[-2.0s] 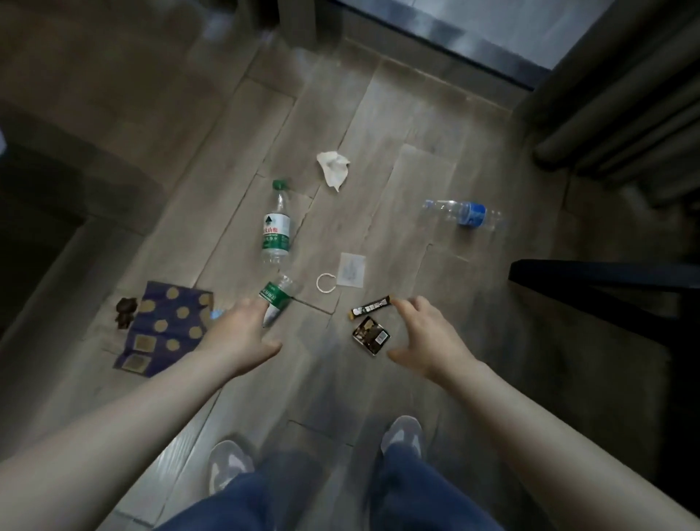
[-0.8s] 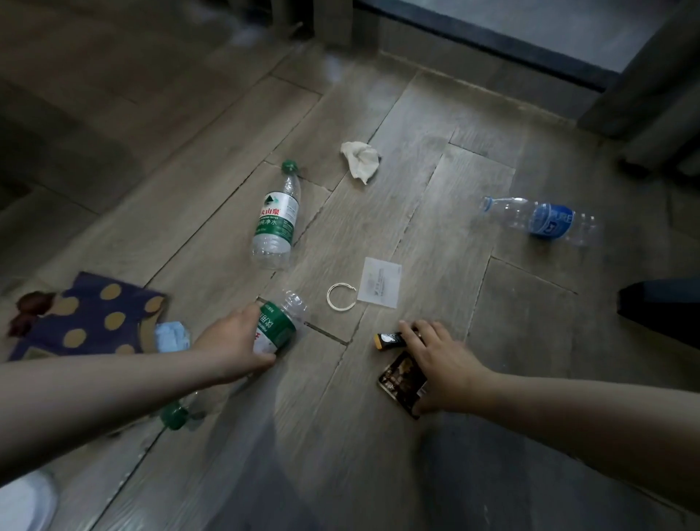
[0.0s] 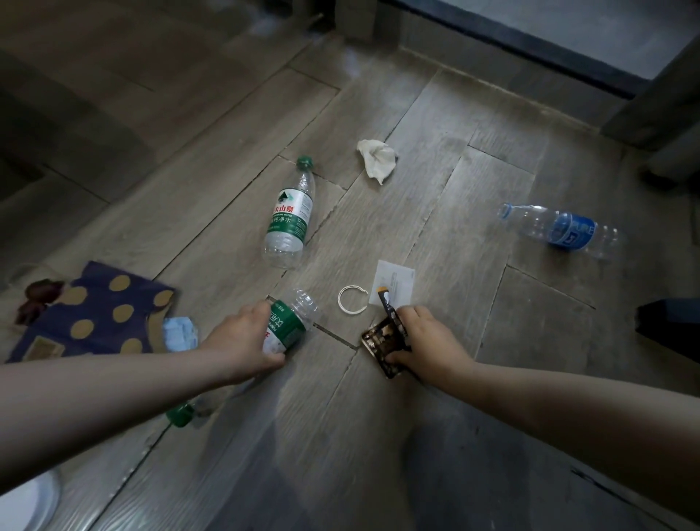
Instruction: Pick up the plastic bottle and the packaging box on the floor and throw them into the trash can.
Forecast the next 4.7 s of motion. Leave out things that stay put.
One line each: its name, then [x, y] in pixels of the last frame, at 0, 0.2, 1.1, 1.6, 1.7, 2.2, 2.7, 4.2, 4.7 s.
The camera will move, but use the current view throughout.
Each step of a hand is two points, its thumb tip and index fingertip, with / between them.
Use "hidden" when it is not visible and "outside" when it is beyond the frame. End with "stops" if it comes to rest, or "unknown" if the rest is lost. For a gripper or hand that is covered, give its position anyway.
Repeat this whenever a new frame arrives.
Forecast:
green-label plastic bottle: [276, 332] [277, 330] [272, 313] stops
dark brown snack packet: [384, 345] [372, 321] [382, 329] [382, 329] [382, 329] [382, 329] [374, 342] [363, 316] [348, 305]
black stick sachet: [393, 314] [379, 291] [401, 313] [401, 313] [401, 313] [401, 313] [401, 313] hidden [404, 333]
crumpled white tissue: [377, 159] [377, 159] [377, 159] [375, 173] [374, 186] [393, 253] [393, 248] [357, 279] [357, 269]
white plastic ring: [352, 299] [352, 299] [352, 299] [352, 299] [352, 299] [352, 299] [352, 299] [352, 299] [334, 292]
translucent white square wrapper: [395, 282] [395, 282] [395, 282] [395, 282] [395, 282] [395, 282] hidden hidden [385, 332]
left hand: [287, 351]/[272, 309] [287, 350]/[274, 302] [285, 328]/[265, 298] stops
right hand: [387, 357]/[397, 320] [367, 326]/[383, 288] [367, 214]/[382, 183] [350, 226]/[370, 206] [355, 242]/[372, 221] [379, 304]/[396, 270] [355, 338]/[389, 250] [353, 322]/[351, 288] [338, 317]/[337, 279]

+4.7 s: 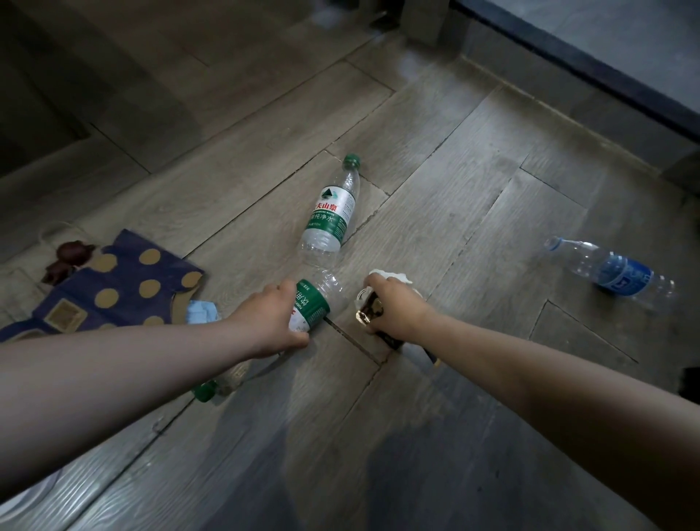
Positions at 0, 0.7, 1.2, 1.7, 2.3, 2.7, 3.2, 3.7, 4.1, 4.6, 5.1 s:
dark brown snack packet: [374, 315] [385, 325] [422, 384] hidden hidden hidden hidden hidden hidden hidden hidden
black stick sachet: [427, 354] [430, 379] [444, 494] hidden hidden hidden hidden hidden hidden hidden hidden
crumpled white tissue: [389, 279] [395, 293] [444, 314] hidden hidden hidden hidden hidden hidden hidden hidden
white plastic ring: [364, 300] [374, 307] [431, 307] hidden hidden hidden hidden hidden hidden hidden hidden
left hand: [309, 334]/[293, 292] [308, 333]/[292, 297] [314, 343]/[278, 307] unknown
right hand: [365, 328]/[369, 287] [379, 324]/[376, 305] [415, 365]/[421, 343] unknown

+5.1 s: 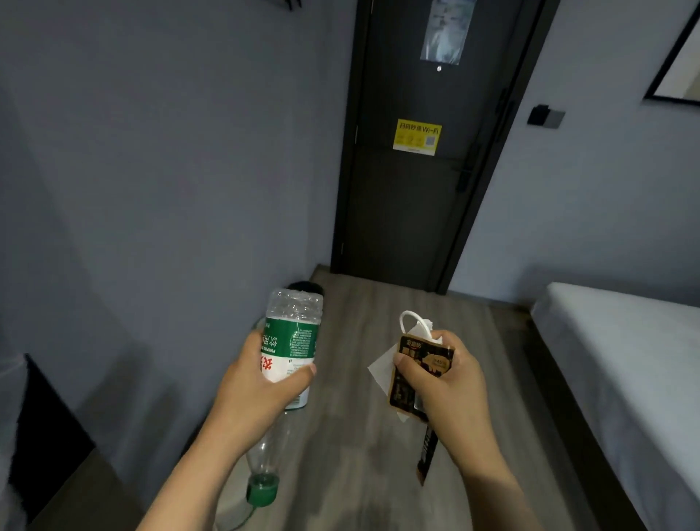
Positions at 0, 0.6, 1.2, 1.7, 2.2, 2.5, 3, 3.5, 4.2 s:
green-label plastic bottle: [287, 370] [330, 253] [313, 219] [294, 221] [289, 247] [287, 259] [285, 269] stops
dark brown snack packet: [419, 374] [403, 243] [365, 206] [339, 201] [326, 207] [324, 217] [323, 243] [314, 264] hidden
black stick sachet: [428, 451] [409, 272] [371, 223] [347, 212] [338, 215] [336, 222] [335, 247] [321, 269] hidden
crumpled white tissue: [422, 330] [404, 220] [364, 192] hidden hidden hidden hidden [310, 255] [303, 257]
white plastic ring: [412, 323] [400, 220] [361, 193] [334, 191] [319, 201] [317, 212] [316, 239] hidden hidden
translucent white square wrapper: [383, 369] [385, 239] [352, 207] [329, 204] [320, 211] [319, 221] [319, 248] hidden hidden
left hand: [312, 370]/[290, 342] [342, 255]/[332, 239] [322, 219]/[312, 210] [303, 221]/[293, 217] [298, 244]/[280, 248] [295, 257]/[279, 263] [289, 266]/[279, 271] [292, 264]/[286, 268] [290, 261]/[283, 265]
right hand: [399, 358]/[406, 352] [393, 236]/[398, 227] [358, 204]/[360, 198] [332, 200]/[334, 195] [320, 208]/[321, 205] [318, 218]/[319, 214] [317, 242]/[319, 242] [309, 259]/[313, 262] [312, 264]/[311, 264]

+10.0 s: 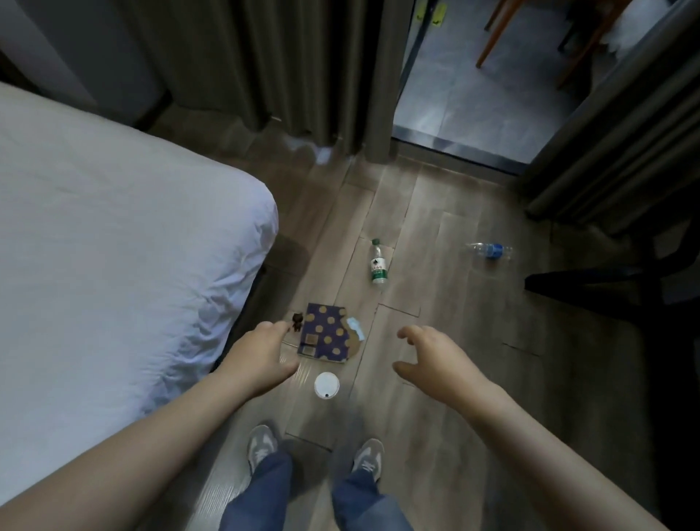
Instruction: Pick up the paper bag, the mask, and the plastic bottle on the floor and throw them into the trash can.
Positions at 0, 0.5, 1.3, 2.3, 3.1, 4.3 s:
purple polka-dot paper bag: [327, 333] [327, 333] [324, 335] [335, 343] [305, 335] [296, 329]
light blue mask packet: [355, 327] [355, 327] [355, 327] [355, 327] [355, 327] [326, 323]
small brown bear figure: [297, 321] [297, 321] [297, 321] [305, 345] hidden [302, 340]
left hand: [302, 358]/[292, 324] [303, 353]/[294, 338] [309, 335]/[297, 315] [314, 345]/[307, 323] [315, 339]/[312, 325] [314, 353]/[306, 321]
right hand: [392, 359]/[397, 327] [349, 351]/[354, 337] [338, 339]/[351, 320] [351, 349]/[364, 337] [344, 324]/[350, 305] [337, 323]/[338, 321]

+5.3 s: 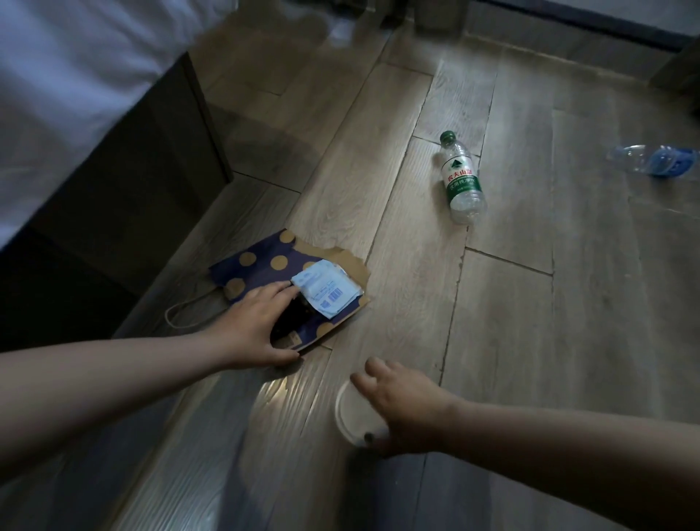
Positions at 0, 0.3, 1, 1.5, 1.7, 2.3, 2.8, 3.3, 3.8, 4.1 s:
purple polka-dot paper bag: [282, 287] [276, 288] [280, 275] [317, 255] [320, 253] [321, 254] [329, 245] [377, 236] hidden hidden
light blue mask packet: [327, 288] [308, 278] [321, 259] [352, 238] [353, 238] [354, 239] hidden hidden hidden hidden
white cup lid: [360, 414] [337, 297] [325, 285] [363, 259] [364, 259] [362, 259] [359, 248] [372, 196] hidden hidden
green-label plastic bottle: [460, 178] [460, 178] [460, 178] [460, 178] [460, 178] [458, 186] [464, 234] [526, 208] hidden hidden
left hand: [303, 354]/[301, 281] [289, 349]/[279, 266] [326, 332]/[324, 260] [358, 288]/[358, 234] [361, 287]/[359, 232] [358, 285]/[357, 234] [346, 271]/[364, 244] [379, 229]/[384, 215] unknown
right hand: [364, 440]/[345, 368] [331, 322]/[341, 253] [416, 302]/[434, 254] [462, 244]/[491, 218] [460, 234]/[491, 205] [453, 221]/[480, 190] [470, 266]/[489, 228] [535, 252]/[559, 209] unknown

